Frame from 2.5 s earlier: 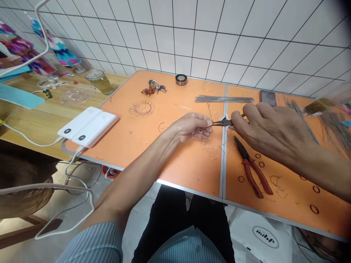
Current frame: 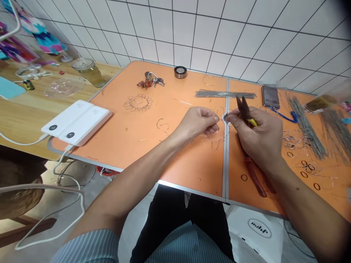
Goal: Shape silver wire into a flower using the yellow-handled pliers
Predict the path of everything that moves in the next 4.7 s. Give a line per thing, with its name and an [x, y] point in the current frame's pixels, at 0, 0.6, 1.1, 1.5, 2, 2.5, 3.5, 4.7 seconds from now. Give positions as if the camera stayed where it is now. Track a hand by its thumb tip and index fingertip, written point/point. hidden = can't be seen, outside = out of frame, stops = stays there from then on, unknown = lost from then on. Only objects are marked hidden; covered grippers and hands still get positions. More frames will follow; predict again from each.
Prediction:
yellow-handled pliers: [248, 118] [247, 119] [267, 116] [246, 118] [243, 120] [234, 115] [242, 108] [269, 141]
silver wire flower frame: [216, 133] [216, 134] [216, 139] [216, 142] [215, 142] [217, 143] [216, 140] [212, 123]
left hand: [219, 119]/[218, 123] [219, 119]/[219, 123] [220, 123]/[216, 126] [219, 127]/[218, 129] [219, 129]/[218, 130] [220, 130]/[218, 133] [223, 123]/[219, 127] [213, 112]/[206, 112]
right hand: [231, 116]/[227, 117] [230, 116]/[226, 117] [254, 119]/[259, 112] [243, 117]/[256, 124] [239, 117]/[262, 123] [220, 119]/[218, 121] [226, 108]/[225, 115] [263, 140]/[270, 144]

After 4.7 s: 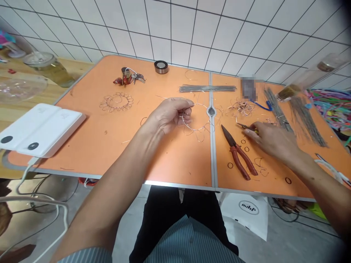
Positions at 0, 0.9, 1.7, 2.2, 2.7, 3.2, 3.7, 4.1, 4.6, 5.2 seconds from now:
yellow-handled pliers: [250, 129] [249, 137] stops
silver wire flower frame: [196, 117] [194, 117] [195, 118] [194, 119] [195, 119] [195, 121] stops
short bent silver wire piece: hidden hidden hidden [221, 116] [221, 116] [221, 116] [221, 116] [220, 116] [238, 107] [241, 182]
left hand: [195, 105]/[189, 107] [193, 106]/[187, 108] [195, 108]/[188, 110] [196, 108]/[188, 109] [196, 109]/[189, 110] [198, 111]/[190, 113] [198, 112]/[192, 114] stops
right hand: [245, 129]/[251, 132] [220, 122]/[217, 126] [220, 121]/[215, 124] [234, 107]/[226, 108] [231, 114]/[226, 115] [234, 118]/[226, 116] [231, 113]/[225, 117] [230, 117]/[225, 119] [241, 109]/[241, 107] [235, 190]/[240, 203]

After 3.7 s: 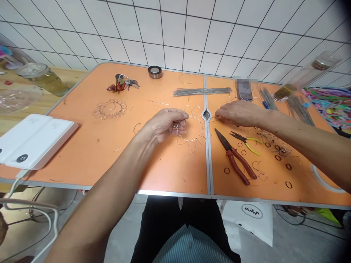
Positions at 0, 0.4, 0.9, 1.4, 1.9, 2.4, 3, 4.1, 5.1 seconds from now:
short bent silver wire piece: [216, 119] [215, 119] [232, 110] [228, 196] [246, 223] [213, 141] [198, 105] [193, 110] [196, 109]
left hand: [190, 117]/[184, 119] [189, 117]/[184, 119] [189, 118]/[187, 119] [189, 115]/[186, 117] [189, 114]/[188, 116] [191, 115]/[190, 118] [191, 114]/[189, 117] [192, 115]/[189, 118] [193, 115]/[192, 120]
right hand: [227, 116]/[221, 119] [226, 120]/[220, 121] [234, 112]/[234, 110] [220, 206]/[228, 220] outside unknown

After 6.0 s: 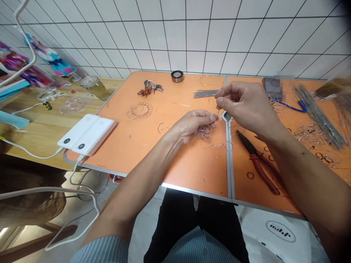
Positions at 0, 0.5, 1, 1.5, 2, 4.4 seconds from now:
short bent silver wire piece: [216, 107] [216, 107] [215, 108] [216, 107] [215, 107] [208, 105]
left hand: [221, 117]/[215, 120] [218, 121]/[216, 116] [223, 115]/[216, 117] [225, 113]/[217, 116] [225, 114]/[216, 120] [211, 101]/[205, 107]
right hand: [218, 101]/[215, 102] [217, 103]/[215, 103] [217, 106]/[214, 107] [217, 104]/[214, 106] [218, 106]/[217, 109] [256, 145]/[257, 152]

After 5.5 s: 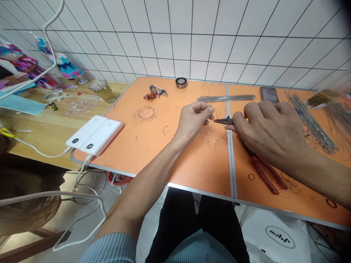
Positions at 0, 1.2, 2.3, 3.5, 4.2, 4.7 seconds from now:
silver wire flower frame: [213, 131] [213, 130] [212, 127] [216, 123] stops
short bent silver wire piece: [212, 113] [211, 111] [212, 109] [213, 106] stops

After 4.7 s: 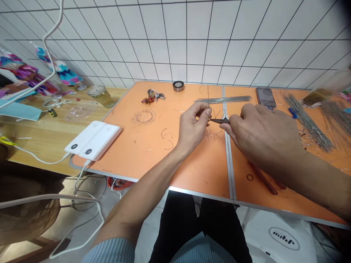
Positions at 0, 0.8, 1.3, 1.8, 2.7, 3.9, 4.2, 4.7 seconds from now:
yellow-handled pliers: [229, 121] [229, 120] [229, 121] [229, 122] [230, 98] [233, 96] [232, 97] [228, 99]
silver wire flower frame: [212, 126] [212, 125] [213, 125] [214, 126] [218, 135] stops
short bent silver wire piece: [209, 108] [209, 107] [210, 107] [211, 107] [221, 112] stops
left hand: [213, 107]/[210, 116] [212, 108]/[210, 116] [214, 107]/[210, 116] [216, 107]/[211, 116] [232, 119]/[219, 120] [221, 121]/[219, 117] [220, 123]/[216, 119] [229, 121]/[218, 121]
right hand: [227, 124]/[239, 128] [227, 122]/[238, 127] [226, 124]/[239, 130] [228, 122]/[238, 130] [220, 102]/[221, 111] [223, 103]/[223, 107] [221, 103]/[224, 109] [218, 106]/[221, 111]

